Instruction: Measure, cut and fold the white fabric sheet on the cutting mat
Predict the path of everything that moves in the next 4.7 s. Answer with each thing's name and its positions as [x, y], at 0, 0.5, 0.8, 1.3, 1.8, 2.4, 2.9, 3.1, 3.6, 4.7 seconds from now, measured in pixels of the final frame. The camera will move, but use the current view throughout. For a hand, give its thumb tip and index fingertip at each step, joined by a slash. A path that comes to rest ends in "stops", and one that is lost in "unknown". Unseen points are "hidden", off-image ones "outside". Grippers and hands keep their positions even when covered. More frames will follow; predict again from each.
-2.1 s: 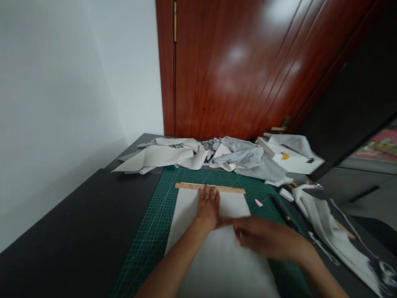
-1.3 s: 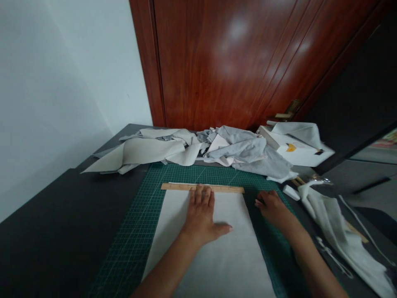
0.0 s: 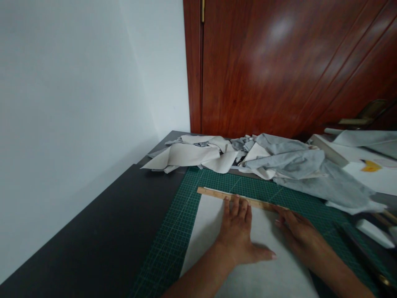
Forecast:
pink tailor's chalk: hidden hidden [270, 258] [247, 230] [217, 194] [208, 192] [207, 190] [205, 189] hidden hidden
short wooden ruler: [237, 199] [243, 202] [244, 212] stops
left hand: [281, 260]/[253, 203] [281, 258]/[252, 205] [267, 243]/[251, 206] [279, 259]/[251, 204] [272, 236]/[252, 197] [280, 262]/[254, 206] stops
right hand: [279, 223]/[271, 209] [279, 223]/[270, 208] [262, 253]/[256, 250] unknown

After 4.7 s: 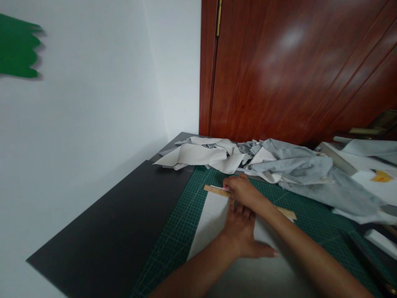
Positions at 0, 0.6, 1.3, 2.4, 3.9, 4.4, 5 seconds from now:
left hand: [283, 259]/[259, 202] [281, 259]/[262, 203] [279, 258]/[261, 203] [285, 258]/[257, 201] [282, 252]/[256, 203] [280, 252]/[255, 203] [278, 251]/[255, 202]
right hand: [227, 188]/[226, 192] [215, 186]/[214, 190] [218, 188]/[210, 190] [240, 192]/[237, 197] [259, 199]/[261, 205] [270, 200]/[271, 205] [281, 202]/[279, 206]

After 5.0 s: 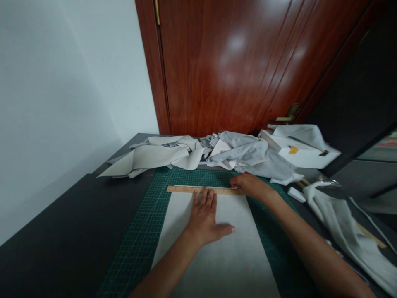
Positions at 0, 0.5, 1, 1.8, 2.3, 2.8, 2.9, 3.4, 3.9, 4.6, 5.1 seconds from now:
left hand: [236, 230]/[217, 193] [236, 230]/[217, 193] [236, 230]/[217, 193] [236, 229]/[217, 194] [236, 229]/[217, 194] [236, 229]/[217, 194] [236, 230]/[217, 193] [238, 230]/[217, 195] [236, 230]/[215, 194] [230, 213]/[207, 189] [227, 210]/[204, 189]
right hand: [237, 187]/[236, 190] [237, 187]/[237, 190] [236, 188]/[237, 190] [224, 187]/[224, 190] [216, 189]/[211, 192] [232, 187]/[230, 189] [238, 185]/[237, 186] [249, 181]/[244, 180] [232, 184]/[230, 185] [228, 189]/[225, 190] [227, 185]/[224, 185]

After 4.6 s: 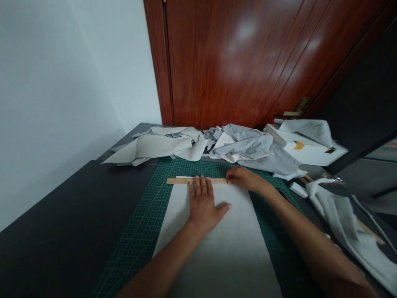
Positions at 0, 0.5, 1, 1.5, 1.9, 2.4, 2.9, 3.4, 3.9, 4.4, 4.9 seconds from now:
long wooden ruler: hidden hidden hidden hidden hidden hidden outside outside outside [278, 190] [284, 188]
left hand: [231, 204]/[209, 180] [228, 201]/[206, 180] [228, 201]/[207, 181] [228, 203]/[211, 186] [225, 203]/[213, 188] [223, 201]/[215, 188] [221, 200]/[213, 187] [226, 202]/[216, 187] [215, 201]/[209, 185] [231, 201]/[226, 189] [256, 280]/[242, 217]
right hand: [229, 182]/[227, 182] [228, 178]/[225, 177] [227, 177]/[225, 176] [226, 173]/[224, 172] [223, 204]/[225, 206] [226, 202]/[224, 202] [252, 267]/[244, 237] outside outside/[308, 293] [281, 192]/[278, 187] [279, 188]/[277, 182]

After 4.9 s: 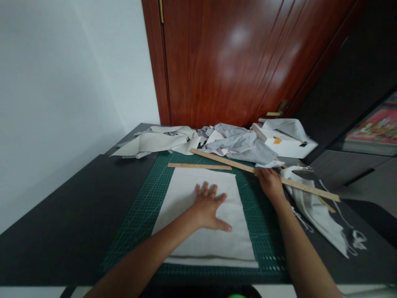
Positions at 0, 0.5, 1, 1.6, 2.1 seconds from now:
long wooden ruler: [261, 173] [267, 177] stops
white fabric sheet: [205, 212] [211, 226] [202, 213] [215, 205] [213, 205]
left hand: [233, 234]/[227, 196] [228, 223]/[227, 200] [214, 196]/[201, 178] [202, 186]/[192, 188] [194, 187]/[195, 180]
right hand: [258, 173]/[257, 170] [259, 175]/[257, 173] [220, 193]/[221, 187] [232, 191]/[226, 180] [209, 207]/[214, 193]

